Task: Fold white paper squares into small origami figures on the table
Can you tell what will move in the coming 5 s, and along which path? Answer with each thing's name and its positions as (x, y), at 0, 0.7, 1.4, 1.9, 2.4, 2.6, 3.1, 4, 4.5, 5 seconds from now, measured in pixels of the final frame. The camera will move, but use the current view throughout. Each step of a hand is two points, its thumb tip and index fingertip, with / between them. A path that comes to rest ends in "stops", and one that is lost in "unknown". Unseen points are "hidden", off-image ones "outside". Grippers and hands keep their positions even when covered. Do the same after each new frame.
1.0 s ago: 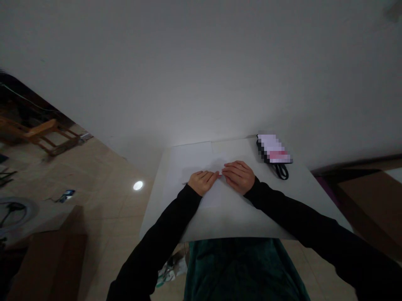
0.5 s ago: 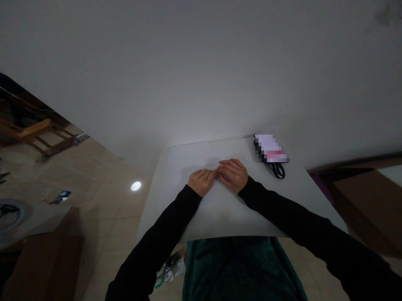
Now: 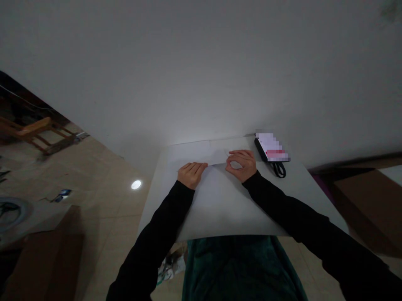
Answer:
white paper sheet: (210, 186) (210, 184) (209, 184) (211, 181) (210, 182) (210, 182) (196, 174) (211, 182) (213, 182) (216, 178)
left hand: (204, 167)/(207, 167) (210, 170)/(214, 167) (207, 167)/(209, 166) (200, 165)/(203, 162) (210, 167)/(211, 166) (210, 167)/(211, 167) (177, 154)/(178, 153) (214, 160)/(210, 162) (213, 163)/(211, 164) (210, 162)/(209, 165)
right hand: (229, 162)/(229, 164) (220, 165)/(216, 166) (221, 165)/(215, 166) (226, 162)/(221, 164) (215, 168)/(212, 167) (215, 167)/(213, 168) (238, 149)/(235, 150) (218, 157)/(215, 158) (226, 159)/(227, 160) (230, 153)/(227, 148)

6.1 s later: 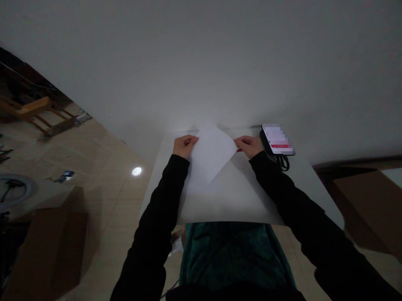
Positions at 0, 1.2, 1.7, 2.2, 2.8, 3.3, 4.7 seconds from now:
white paper sheet: (211, 156) (218, 155) (228, 142) (226, 155) (215, 183) (215, 182) (218, 186)
left hand: (199, 139)/(199, 142) (202, 138)/(203, 139) (190, 132)/(202, 133) (199, 135)/(211, 139) (200, 159)/(201, 156) (207, 150)/(207, 152) (211, 159)/(211, 158)
right hand: (236, 141)/(235, 142) (226, 145)/(228, 146) unknown

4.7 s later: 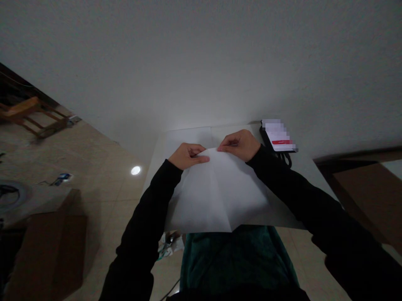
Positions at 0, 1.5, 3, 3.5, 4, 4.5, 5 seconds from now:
white paper sheet: (217, 188) (217, 169) (201, 130) (194, 129) (204, 127) (204, 118) (204, 118)
left hand: (209, 160)/(209, 158) (193, 156)/(190, 149) (172, 132)/(168, 133) (180, 130)/(184, 135) (186, 133)/(183, 142) (168, 131)/(168, 137) (168, 131)/(169, 135)
right hand: (217, 149)/(220, 151) (231, 142)/(236, 141) (236, 132)/(238, 126) (223, 128)/(220, 136) (223, 129)/(222, 133) (245, 113)/(248, 127) (248, 111)/(250, 127)

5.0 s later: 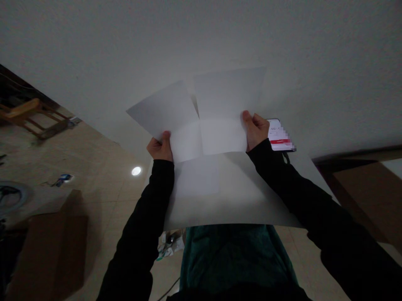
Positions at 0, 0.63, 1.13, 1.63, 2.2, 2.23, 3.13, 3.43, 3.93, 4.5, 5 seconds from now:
white paper sheet: (202, 119) (233, 101) (228, 104) (227, 102) (227, 100) (225, 105) (205, 128) (222, 136) (232, 141) (232, 142) (230, 146)
white paper half sheet: hidden (163, 114) (170, 120) (168, 119) (189, 151) stops
left hand: (167, 131)/(168, 136) (167, 131)/(165, 134) (164, 130)/(164, 136) (165, 134)/(160, 146) (153, 132)/(151, 133) (154, 130)/(156, 132) (202, 140)/(201, 150) (199, 138)/(208, 144) (226, 138)/(225, 134) (227, 140)/(225, 134) (225, 140)/(224, 139)
right hand: (245, 111)/(248, 127) (255, 107)/(251, 121) (243, 114)/(248, 115) unknown

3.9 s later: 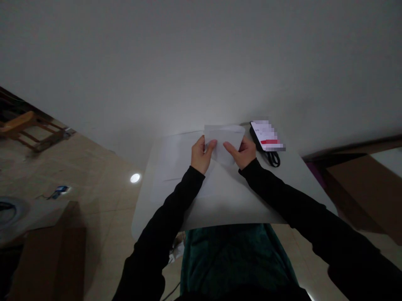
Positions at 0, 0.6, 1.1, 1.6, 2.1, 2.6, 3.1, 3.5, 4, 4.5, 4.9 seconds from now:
white paper sheet: (223, 144) (222, 145) (221, 149) (221, 147) (219, 145) (214, 144) (220, 148) (218, 149) (218, 147) (217, 147) (213, 145)
left hand: (217, 142)/(216, 137) (217, 144)/(216, 138) (215, 144)/(215, 143) (214, 146)/(214, 147) (214, 147)/(213, 148) (208, 143)/(206, 143) (211, 146)/(209, 143) (209, 146)/(207, 144) (207, 145)/(205, 142) (207, 146)/(206, 143) (203, 144)/(202, 142)
right hand: (224, 143)/(227, 136) (225, 142)/(225, 139) (220, 148)/(222, 147) (216, 153)/(219, 152) (215, 155)/(218, 153) (214, 154)/(214, 152) (227, 140)/(232, 143) (231, 137)/(233, 136) (235, 134)/(237, 132) (223, 144)/(224, 146) (217, 150)/(217, 154)

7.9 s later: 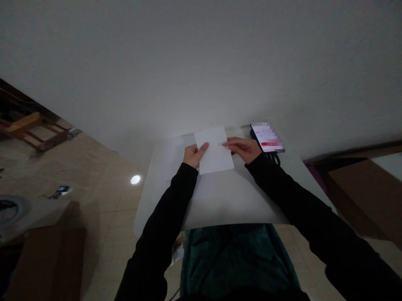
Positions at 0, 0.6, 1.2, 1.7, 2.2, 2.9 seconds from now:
white paper sheet: (214, 150) (215, 144) (222, 155) (224, 157) stops
left hand: (209, 144)/(206, 152) (211, 147)/(206, 137) (214, 148)/(219, 153) (222, 149)/(216, 146) stops
right hand: (229, 149)/(225, 144) (232, 149)/(231, 146) (233, 144)/(235, 145) (231, 147)/(233, 146) stops

